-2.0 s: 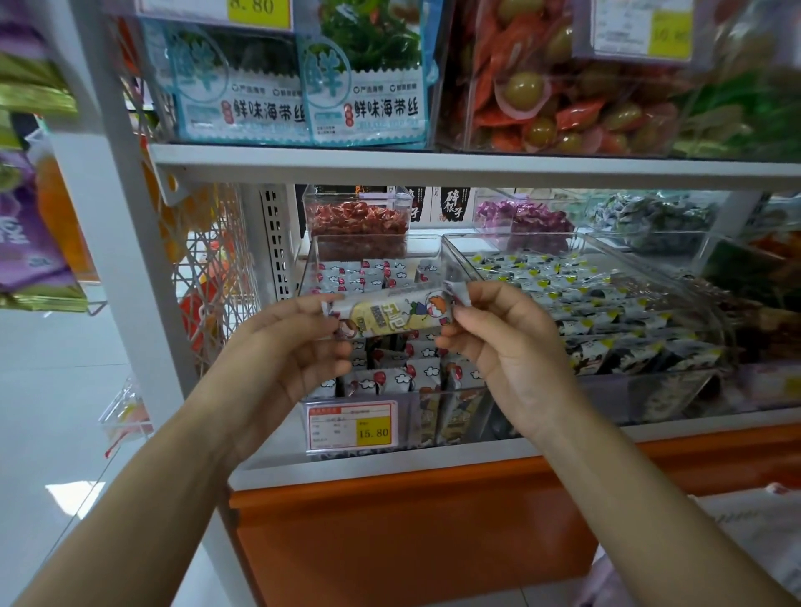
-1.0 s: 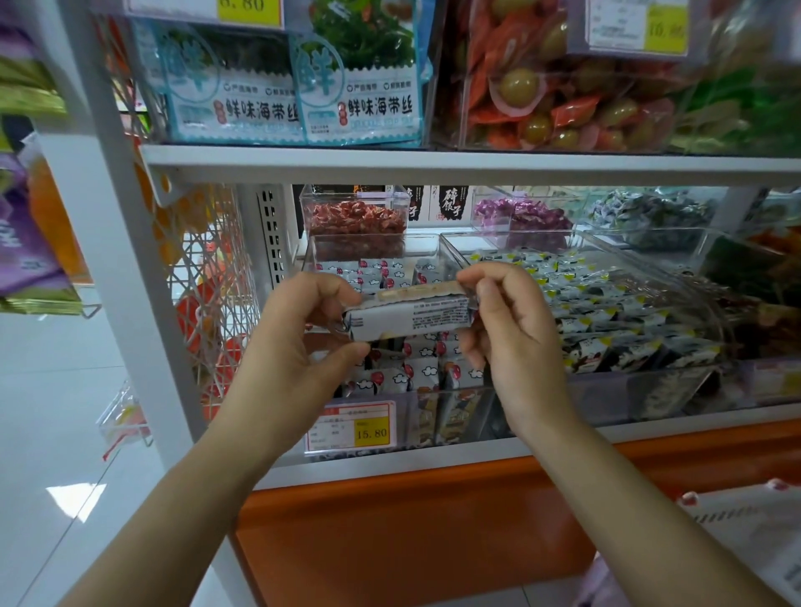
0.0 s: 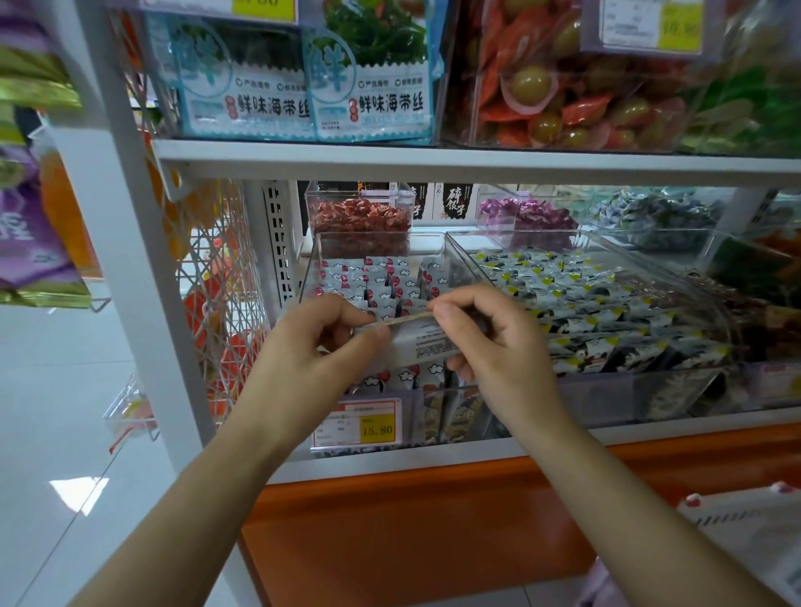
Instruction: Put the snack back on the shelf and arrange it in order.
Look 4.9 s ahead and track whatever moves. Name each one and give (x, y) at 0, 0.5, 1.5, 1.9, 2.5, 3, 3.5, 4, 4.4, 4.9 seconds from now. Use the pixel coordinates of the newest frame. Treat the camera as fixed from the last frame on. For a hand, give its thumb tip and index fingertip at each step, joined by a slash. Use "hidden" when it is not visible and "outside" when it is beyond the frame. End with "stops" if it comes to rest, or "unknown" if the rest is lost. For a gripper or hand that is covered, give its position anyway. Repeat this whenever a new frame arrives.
white and yellow cartoon snack packet: (413, 340) (411, 329) (389, 344) hidden hidden hidden hidden hidden hidden hidden
white and yellow cartoon snack packet: hidden hidden hidden (381, 302) (413, 270) (401, 300) (408, 301) (415, 295) (419, 308) (414, 327)
left hand: (383, 326)/(381, 338) (407, 344)/(390, 293) (374, 350)/(355, 313) (375, 348)/(353, 317) (354, 303)/(346, 263) (329, 300)/(354, 312) (347, 297)/(351, 331) (352, 324)/(361, 326) (353, 327)/(355, 314) (369, 328)/(375, 291)
right hand: (439, 305)/(427, 310) (449, 297)/(433, 301) (373, 332)/(373, 334) (384, 291)/(373, 295) (463, 238)/(459, 239) (461, 313)/(454, 293) (470, 311)/(474, 303) (479, 306)/(471, 278) (492, 290)/(475, 297) (454, 310)/(443, 295)

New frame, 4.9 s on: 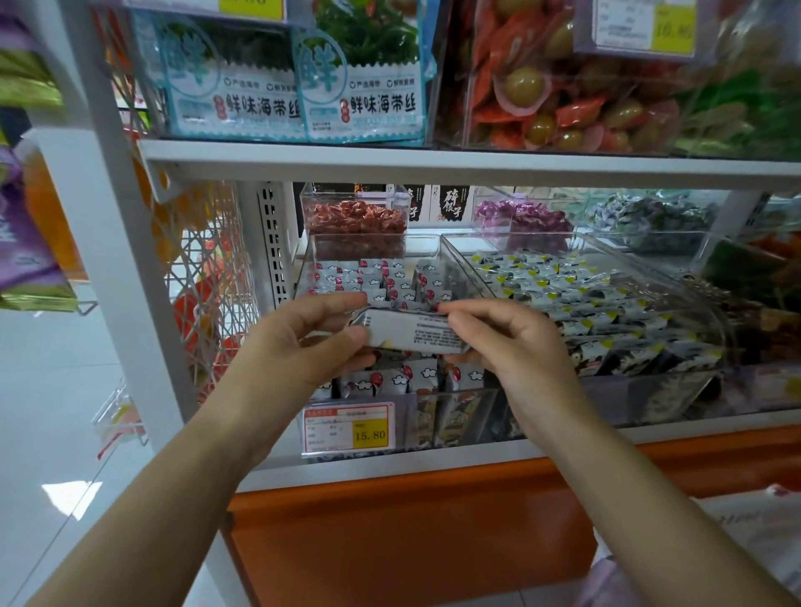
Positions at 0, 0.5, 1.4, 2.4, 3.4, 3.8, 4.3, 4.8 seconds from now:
white and yellow cartoon snack packet: (407, 330) (410, 350) (402, 301) (393, 294) (373, 321) hidden hidden hidden
white and yellow cartoon snack packet: hidden hidden hidden hidden hidden (375, 305) (401, 270) (405, 303)
left hand: (361, 332)/(368, 294) (379, 331)/(367, 328) (352, 280)/(352, 271) (408, 350)/(390, 347) (363, 327)/(350, 312) (361, 329)/(349, 311) (340, 287)/(336, 251) (341, 281)/(359, 301)
right hand: (447, 313)/(436, 298) (438, 321)/(433, 333) (443, 296)/(439, 272) (388, 282)/(394, 260) (385, 307)/(364, 307) (372, 301)/(376, 296) (437, 240)/(438, 249) (464, 310)/(451, 307)

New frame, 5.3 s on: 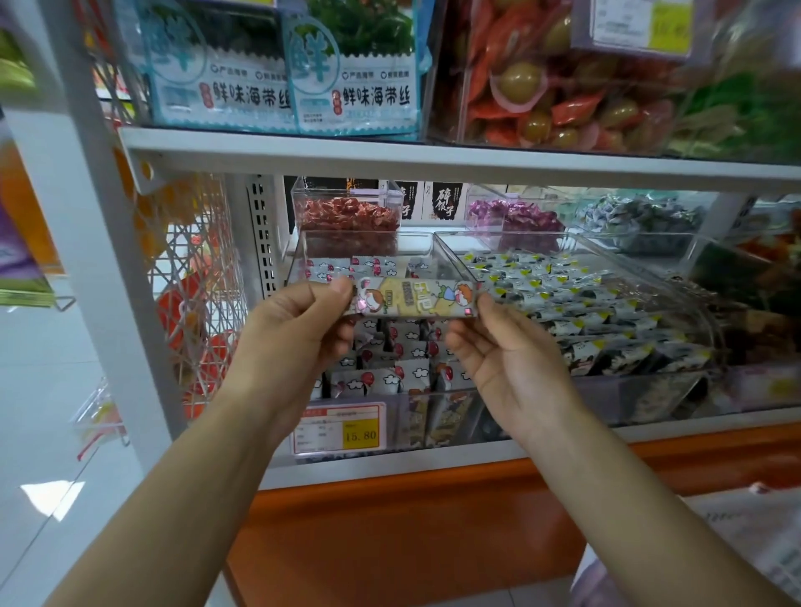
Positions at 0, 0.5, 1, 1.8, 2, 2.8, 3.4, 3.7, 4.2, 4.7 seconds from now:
white and yellow cartoon snack packet: (412, 298) (418, 295) (418, 309) (423, 344) (419, 348) (422, 345) (416, 274) (391, 281) (368, 309) hidden
left hand: (348, 283)/(350, 314) (357, 307)/(363, 310) (376, 310)/(369, 284) (400, 326)/(381, 328) (387, 322)/(366, 343) (392, 340)/(394, 315) (360, 284)/(351, 253) (391, 333)/(374, 304) (359, 330)/(341, 291) (360, 330)/(340, 297)
right hand: (476, 296)/(460, 297) (478, 304)/(476, 297) (459, 309)/(452, 281) (451, 310)/(450, 325) (444, 316)/(442, 331) (455, 314)/(450, 334) (446, 273)/(454, 255) (382, 267)/(394, 260) (387, 290)/(359, 299) (367, 284)/(363, 282)

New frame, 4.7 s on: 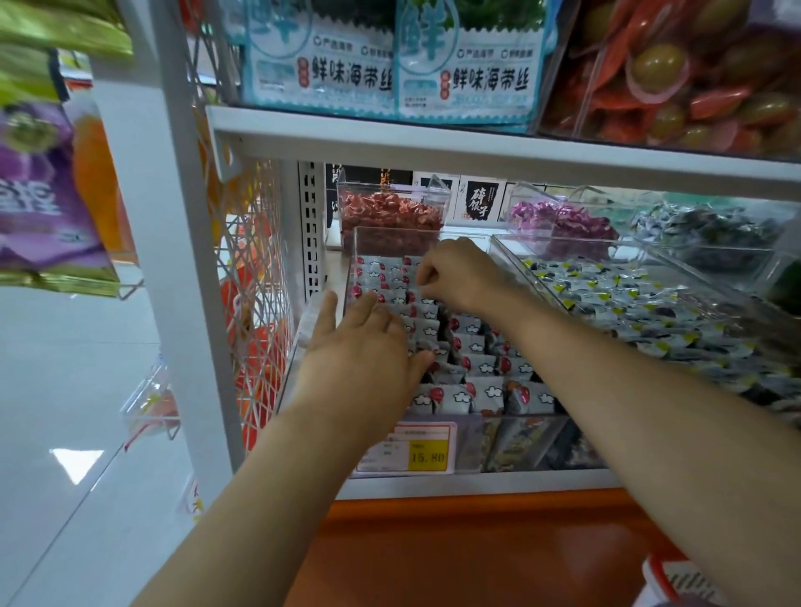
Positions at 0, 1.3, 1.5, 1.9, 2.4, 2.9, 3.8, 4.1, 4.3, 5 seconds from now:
white and yellow cartoon snack packet: hidden (425, 285) (437, 280) (487, 273) (503, 317) (495, 304) (510, 340) (519, 357) (507, 369) (510, 367)
left hand: (429, 339)/(402, 300) (425, 338)/(405, 299) (424, 332)/(407, 298) (403, 304)/(415, 269) (436, 304)/(452, 314) (417, 296)/(432, 316) (469, 327)/(473, 297) (500, 343)/(479, 336) (483, 338)/(453, 361) (472, 350)/(472, 331)
right hand: (423, 287)/(419, 284) (432, 264)/(436, 276) (455, 240)/(461, 256) (542, 247)/(543, 254) (571, 307)/(560, 311) (562, 320)/(558, 309) (541, 321)/(537, 322) (548, 318)/(545, 343) (532, 327)/(529, 344) (553, 348)/(539, 359)

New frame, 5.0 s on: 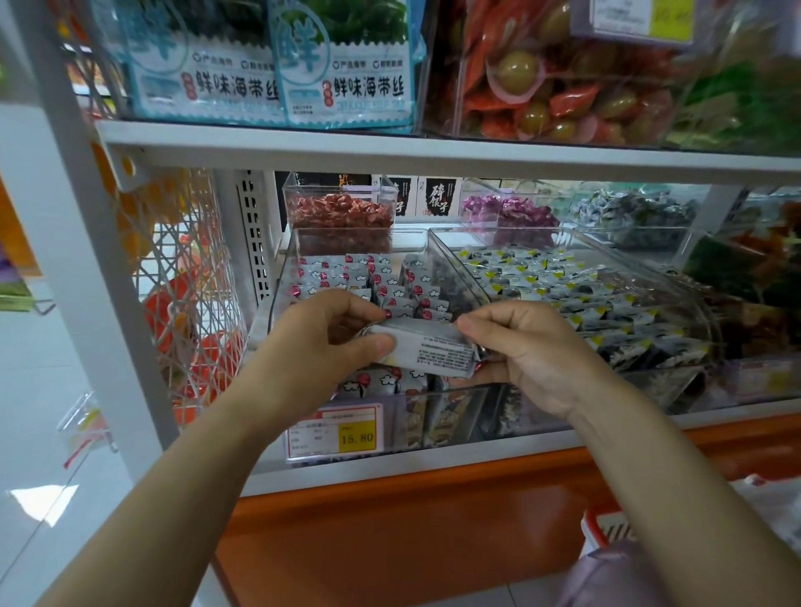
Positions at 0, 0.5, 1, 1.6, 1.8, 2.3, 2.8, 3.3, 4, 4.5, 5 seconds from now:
white and yellow cartoon snack packet: (423, 347) (405, 311) (413, 255) (365, 294) hidden hidden hidden hidden hidden hidden hidden
white and yellow cartoon snack packet: hidden hidden hidden hidden hidden (358, 268) (369, 269) (408, 290) (414, 284) (416, 294) (428, 310)
left hand: (388, 335)/(388, 318) (361, 288)/(377, 304) (384, 303)/(362, 318) (376, 321)/(367, 293) (377, 324)/(365, 296) (376, 321)/(365, 303) (368, 323)/(356, 302) (348, 289)/(364, 299) (353, 296)/(349, 299) (378, 290)/(369, 293) (396, 307)/(400, 283)
right hand: (458, 326)/(448, 338) (430, 321)/(432, 281) (414, 232)/(431, 230) (358, 271)/(356, 285) (370, 259)/(356, 259) (353, 252)/(360, 264) (376, 245)/(384, 261) (463, 266)/(461, 274) (474, 291)/(475, 276) (454, 289)/(446, 265) (463, 281)/(462, 301)

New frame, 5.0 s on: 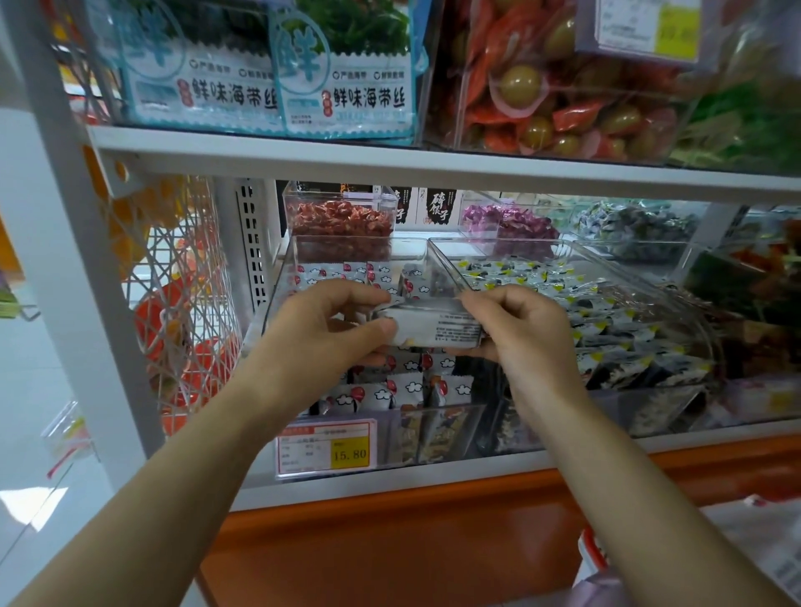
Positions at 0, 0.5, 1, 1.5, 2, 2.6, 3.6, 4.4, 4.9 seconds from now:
white and yellow cartoon snack packet: (425, 324) (408, 339) (397, 306) (432, 258) (371, 266) hidden hidden hidden hidden
white and yellow cartoon snack packet: hidden hidden hidden hidden hidden hidden (406, 302) (410, 296) (430, 305)
left hand: (393, 321)/(397, 295) (378, 303)/(361, 335) (364, 294)/(371, 313) (397, 306)/(365, 306) (394, 317)/(371, 314) (381, 327)/(359, 299) (348, 294)/(363, 313) (343, 285)/(344, 306) (370, 313)/(379, 310)
right hand: (461, 295)/(460, 316) (442, 298)/(439, 321) (425, 322)/(423, 281) (438, 244)/(447, 253) (370, 254)/(378, 256) (369, 255)/(355, 255) (460, 285)/(451, 290) (470, 311)/(474, 297) (489, 289)/(488, 302)

